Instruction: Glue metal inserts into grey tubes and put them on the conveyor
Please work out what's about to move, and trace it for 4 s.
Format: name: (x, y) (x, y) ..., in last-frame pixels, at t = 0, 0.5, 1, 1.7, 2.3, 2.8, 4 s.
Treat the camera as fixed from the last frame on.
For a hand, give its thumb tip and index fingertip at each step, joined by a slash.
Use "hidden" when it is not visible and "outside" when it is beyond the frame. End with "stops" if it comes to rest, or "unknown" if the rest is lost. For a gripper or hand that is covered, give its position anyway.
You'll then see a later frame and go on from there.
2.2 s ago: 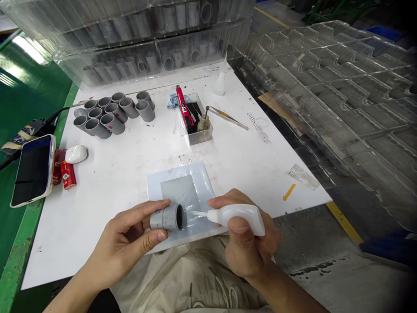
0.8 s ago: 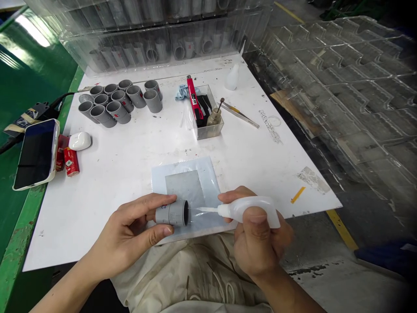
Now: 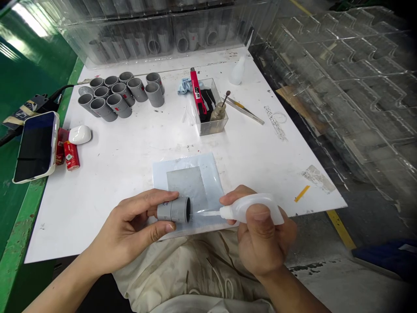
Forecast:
white glue bottle: (251, 210) (259, 200) (247, 201) (246, 201) (244, 205) (254, 202) (246, 198)
left hand: (172, 223)/(179, 197) (167, 220)/(169, 203) (169, 219)/(170, 205) (168, 220)/(170, 205) (167, 220)/(170, 205) (170, 223)/(172, 197) (169, 226)/(167, 216)
right hand: (252, 204)/(225, 205) (267, 194)/(232, 197) (251, 194)/(224, 194) (248, 193)/(221, 195) (244, 198)/(220, 202) (261, 193)/(230, 198) (251, 189)/(222, 191)

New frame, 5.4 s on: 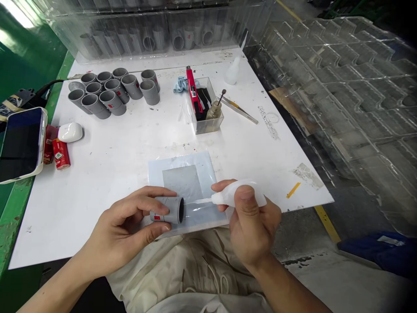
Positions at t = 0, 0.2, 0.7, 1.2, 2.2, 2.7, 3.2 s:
left hand: (163, 224)/(164, 217) (164, 224)/(166, 218) (166, 226)/(163, 201) (167, 228)/(167, 207) (167, 227)/(167, 208) (165, 224)/(167, 210) (159, 222)/(158, 222)
right hand: (241, 185)/(215, 193) (240, 189)/(214, 199) (256, 184)/(225, 192) (252, 179)/(217, 185) (242, 182)/(215, 191) (240, 186)/(215, 197) (230, 185)/(208, 200)

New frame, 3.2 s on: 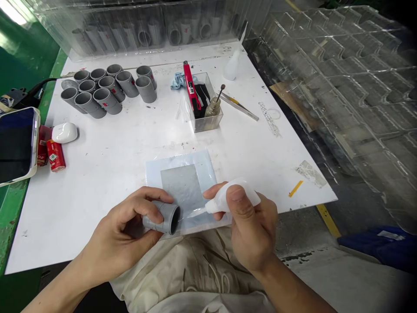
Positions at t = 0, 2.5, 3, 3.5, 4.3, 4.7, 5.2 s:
grey tube with red mark: (162, 217) hidden hidden (154, 205) stops
white glue bottle: (232, 196) (227, 106) stops
round metal insert: hidden hidden outside (240, 176) (197, 199) (182, 200) (177, 204)
right hand: (231, 186)/(207, 201) outside outside (249, 182)/(238, 170) (206, 206)/(197, 192) (191, 206)/(181, 193) (186, 211)/(178, 198)

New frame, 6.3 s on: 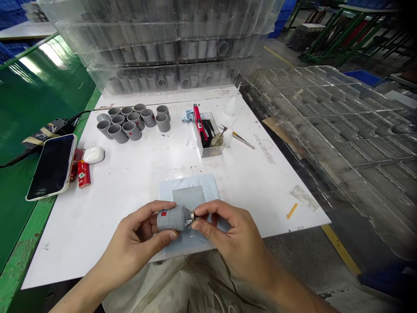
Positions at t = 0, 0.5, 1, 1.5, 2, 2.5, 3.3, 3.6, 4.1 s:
grey tube with red mark: (171, 219) (176, 206) (189, 209) (185, 208) (185, 207) (187, 208) (191, 220) stops
round metal insert: (188, 217) (189, 214) (189, 210) (185, 209) (185, 207) (186, 208) hidden hidden hidden
thin metal rod tool with round tip: (223, 132) (223, 132) (223, 132) (259, 124) (197, 199) (227, 174) (213, 205) (209, 214) (203, 211)
left hand: (178, 228)/(174, 206) (183, 212)/(187, 190) (190, 217)/(188, 199) (188, 218)/(189, 194) (188, 216)/(186, 194) (189, 218)/(187, 197) (191, 228)/(196, 203) (191, 229)/(198, 206) (191, 228)/(199, 206)
right hand: (194, 219)/(193, 214) (188, 228)/(184, 207) (227, 141)/(231, 130) (262, 129)/(262, 126) (198, 200)/(192, 199) (231, 173)/(226, 169) unknown

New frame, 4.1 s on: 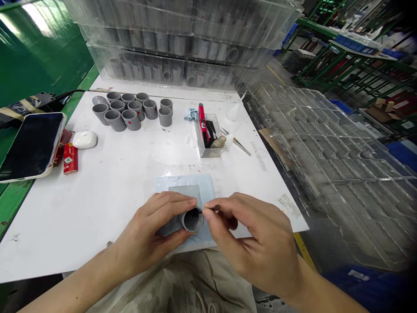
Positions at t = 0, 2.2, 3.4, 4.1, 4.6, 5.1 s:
white glue bottle: (229, 142) (229, 142) (290, 144) (281, 192) (239, 199) (228, 200)
thin metal rod tool with round tip: (207, 210) (232, 134) stops
grey tube with red mark: (131, 119) (131, 119) (166, 219) (155, 215) (158, 220) (159, 221)
left hand: (188, 226)/(201, 205) (46, 160)/(49, 157) (175, 231)/(168, 208) (165, 225)/(159, 198) (163, 223)/(164, 204) (164, 224)/(165, 205)
right hand: (214, 213)/(211, 215) (228, 180)/(232, 190) (289, 143)/(282, 129) (243, 176)/(246, 174) (234, 201)/(211, 205) (217, 200)/(201, 207)

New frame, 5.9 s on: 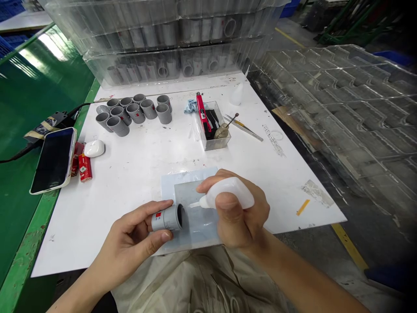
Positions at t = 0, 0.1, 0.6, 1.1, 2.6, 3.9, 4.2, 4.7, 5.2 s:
white glue bottle: (229, 194) (228, 193) (225, 193) (253, 196) (245, 219) (246, 214) (242, 212) (238, 212) (247, 211)
grey tube with red mark: (167, 219) (167, 220) (168, 218) (169, 220) (174, 225) stops
left hand: (172, 227)/(172, 204) (172, 227)/(171, 205) (171, 228)/(171, 205) (170, 232)/(170, 205) (175, 238)/(172, 210) (171, 240)/(166, 227) (172, 242)/(168, 231) (172, 243)/(168, 232) (170, 238)/(168, 220)
right hand: (214, 197)/(199, 201) (213, 196)/(198, 201) (215, 192)/(200, 206) (254, 192)/(225, 193) (242, 212)/(223, 211) (247, 203)/(222, 208) (241, 202)/(219, 205) (238, 202)/(218, 208) (253, 199)/(226, 207)

